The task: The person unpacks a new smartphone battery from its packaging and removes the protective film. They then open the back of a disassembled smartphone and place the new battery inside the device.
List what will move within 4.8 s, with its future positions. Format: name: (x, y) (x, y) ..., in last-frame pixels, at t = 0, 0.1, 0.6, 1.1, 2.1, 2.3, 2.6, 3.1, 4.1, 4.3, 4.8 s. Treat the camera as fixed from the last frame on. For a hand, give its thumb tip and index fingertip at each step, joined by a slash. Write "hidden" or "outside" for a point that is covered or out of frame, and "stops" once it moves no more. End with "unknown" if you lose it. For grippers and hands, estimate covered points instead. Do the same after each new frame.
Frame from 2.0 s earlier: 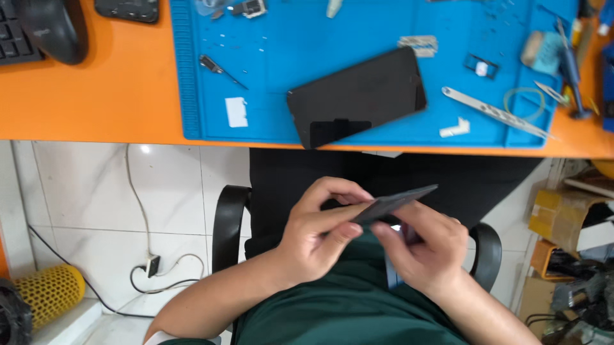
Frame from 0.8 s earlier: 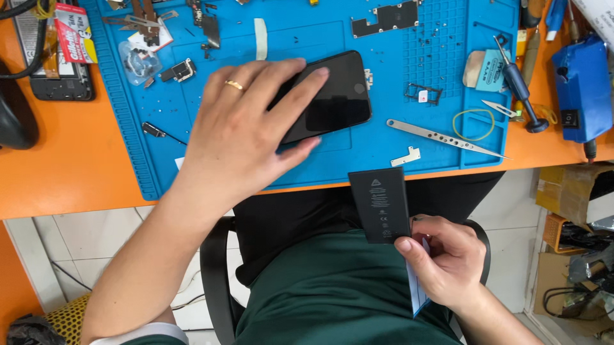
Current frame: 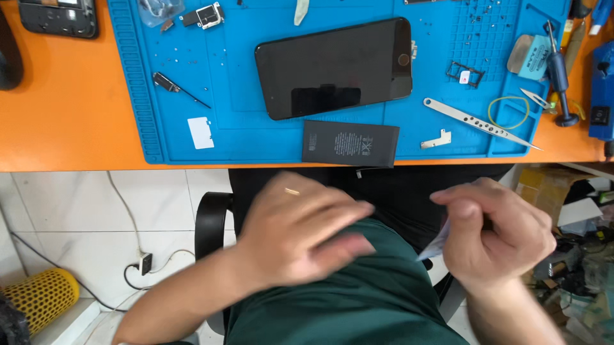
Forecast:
adhesive strip sheet with pink film: (436, 241) (424, 237) (346, 175) (387, 275) (414, 255) (411, 256) (413, 250) (412, 253) (365, 223) (365, 230) (421, 275)
small blue liner strip: hidden hidden (379, 227) (438, 282) (425, 240) (423, 235) (422, 228) (422, 233) (357, 179) (314, 217) (396, 317)
left hand: (370, 243)/(367, 206) (404, 272)/(402, 224) (347, 197)/(351, 179) (355, 235)/(322, 206) (412, 286)/(407, 280) (411, 287)/(407, 278) (407, 288)/(411, 277) (405, 284)/(412, 275) (343, 246)/(411, 229) (367, 294)/(403, 191) (422, 258)/(446, 220)
right hand: (459, 195)/(434, 192) (472, 194)/(437, 186) (388, 248)/(390, 225) (448, 284)/(430, 267) (429, 230)/(448, 233) (429, 233)/(438, 230) (434, 226)/(451, 228) (432, 227)/(452, 225) (454, 267)/(440, 219) (435, 251)/(427, 235) (449, 239)/(463, 226)

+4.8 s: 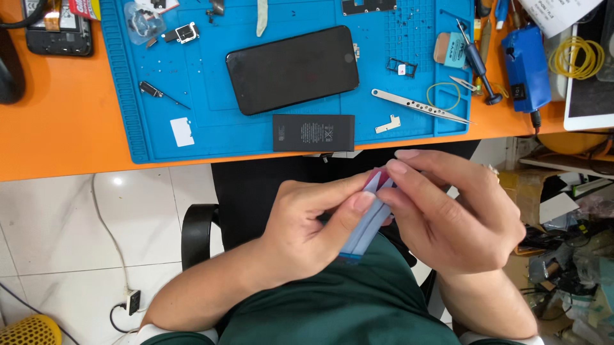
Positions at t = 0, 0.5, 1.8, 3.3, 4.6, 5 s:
adhesive strip sheet with pink film: (367, 218) (376, 193) (344, 178) (322, 148) (320, 127) (321, 127)
small blue liner strip: (350, 257) hidden hidden hidden hidden (362, 122)
left hand: (364, 200)/(384, 170) (371, 206)/(389, 174) (303, 168)/(332, 201) (274, 135)/(273, 143) (275, 123)/(266, 126) (279, 122)/(267, 126)
right hand: (386, 184)/(395, 171) (388, 178)/(399, 186) (509, 203)/(529, 200) (349, 152)/(347, 143) (361, 130)/(370, 104) (362, 129)/(373, 99)

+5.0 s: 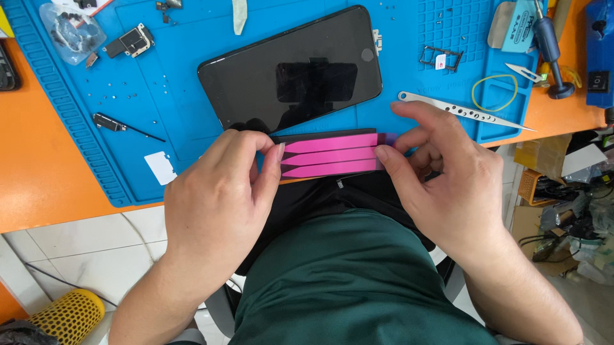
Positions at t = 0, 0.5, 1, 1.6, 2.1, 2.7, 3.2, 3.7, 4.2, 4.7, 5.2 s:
black smartphone battery: (324, 153) (324, 153) (324, 153) (324, 153) (324, 153) (328, 151) (399, 245) (399, 254) (387, 279) (378, 277) (392, 275)
adhesive strip sheet with pink film: (333, 155) (335, 154) (336, 154) (327, 162) (327, 162) (342, 155) (462, 220) (430, 227) (420, 245) (416, 246) (449, 271)
small blue liner strip: (385, 139) (386, 138) (387, 138) (379, 152) (378, 149) (377, 146) (437, 221) (420, 224) (419, 249) (412, 247) (424, 242)
left hand: (279, 150)/(265, 156) (281, 148)/(266, 154) (281, 147)/(266, 156) (336, 223)/(310, 152) (284, 199)/(265, 187) (328, 158)/(342, 138) (394, 262)/(386, 219) (418, 268)/(413, 229) (403, 275)/(413, 261) (399, 277)/(417, 254) (408, 282)/(425, 263)
right hand: (384, 148)/(400, 111) (386, 146)/(400, 109) (385, 144)/(398, 116) (337, 203)/(357, 139) (289, 218)/(287, 148) (462, 206)/(472, 157) (431, 242)/(466, 194) (450, 250)/(453, 229) (462, 238)/(424, 251) (448, 265)/(433, 255) (474, 224)/(473, 229)

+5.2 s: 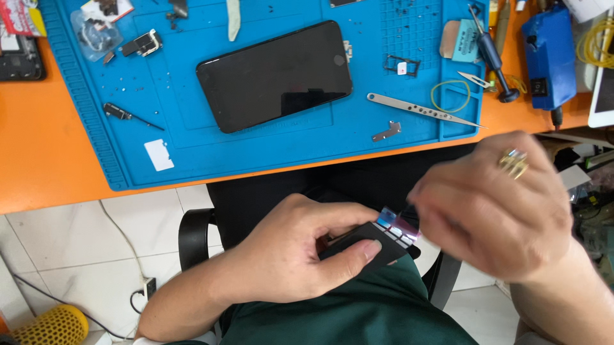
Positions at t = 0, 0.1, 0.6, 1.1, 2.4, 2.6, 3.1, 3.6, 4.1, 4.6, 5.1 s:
black smartphone battery: (365, 247) (369, 248) (377, 238) (404, 262) (393, 269) (387, 272) (375, 258) (376, 213) (316, 217) (324, 233) (372, 209)
adhesive strip sheet with pink film: (406, 227) (409, 231) (406, 188) (451, 221) (427, 228) (417, 239) (411, 215) (414, 195) (311, 217) (321, 236) (377, 209)
small blue liner strip: (391, 215) (416, 182) hidden hidden hidden hidden hidden hidden hidden hidden hidden
left hand: (375, 246)/(392, 231) (378, 247)/(395, 232) (387, 225)/(385, 228) (416, 252)/(402, 266) (408, 245)/(402, 261) (407, 243)/(400, 260) (383, 243)/(386, 249) (399, 242)/(386, 182) (284, 265)/(330, 158) (307, 300)/(344, 205) (340, 241)/(349, 165)
right hand: (430, 193)/(432, 199) (470, 163)/(458, 175) (536, 201)/(535, 191) (450, 260)/(414, 221) (425, 264)/(404, 210) (429, 275)/(398, 211) (539, 202)/(495, 139) (418, 193)/(407, 201) (396, 237)/(371, 228) (362, 239)/(379, 248) (359, 242)/(356, 206)

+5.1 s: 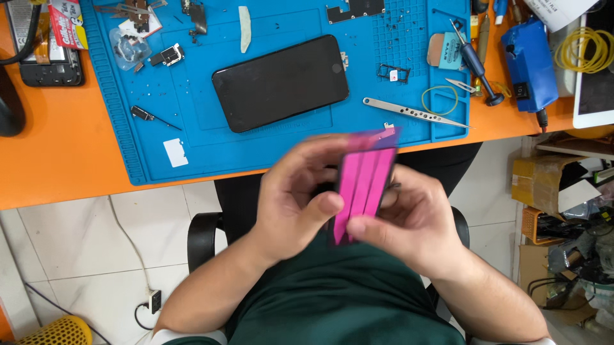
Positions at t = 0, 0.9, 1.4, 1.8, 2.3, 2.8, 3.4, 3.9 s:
black smartphone battery: (363, 195) (376, 213) (366, 211) (374, 218) (376, 222) (375, 213) (367, 214) (359, 208)
adhesive strip sheet with pink film: (365, 189) (386, 208) (377, 206) (382, 212) (381, 222) (377, 213) (371, 220) (364, 224)
left hand: (330, 214)/(341, 154) (365, 239)/(350, 252) (350, 235)/(314, 247) (362, 236)/(327, 248) (356, 266)/(393, 198) (350, 226)/(396, 178) (339, 217)/(380, 172) (325, 213)/(366, 162)
right hand: (353, 228)/(350, 197) (393, 176)/(403, 203) (422, 191)/(400, 175) (404, 193)/(406, 202) (411, 187)/(417, 179) (419, 188)/(411, 204) (411, 208)/(380, 231) (380, 231)/(379, 237)

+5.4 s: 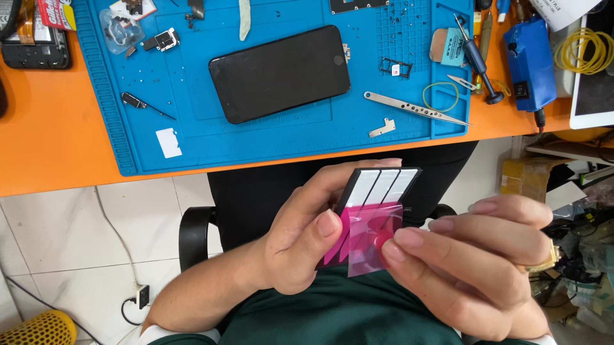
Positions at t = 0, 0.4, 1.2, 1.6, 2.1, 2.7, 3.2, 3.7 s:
black smartphone battery: (369, 211) (360, 209) (334, 172) (324, 154) (285, 139) (306, 142) (319, 163) (333, 181)
adhesive strip sheet with pink film: (369, 236) (354, 237) (320, 252) (314, 259) (448, 212) hidden hidden hidden
left hand: (333, 220)/(378, 170) (318, 211)/(367, 157) (284, 169)/(340, 119) (277, 153)/(332, 101) (238, 138)/(295, 86) (312, 138)/(307, 142) (324, 155)/(341, 189) (288, 130)/(281, 52)
right hand: (391, 240)/(391, 256) (385, 246)/(370, 260) (347, 290)/(329, 297) (331, 294)/(317, 302) (460, 201)/(459, 191) (460, 209)/(452, 197) (324, 184)/(335, 138) (355, 205)/(362, 159)

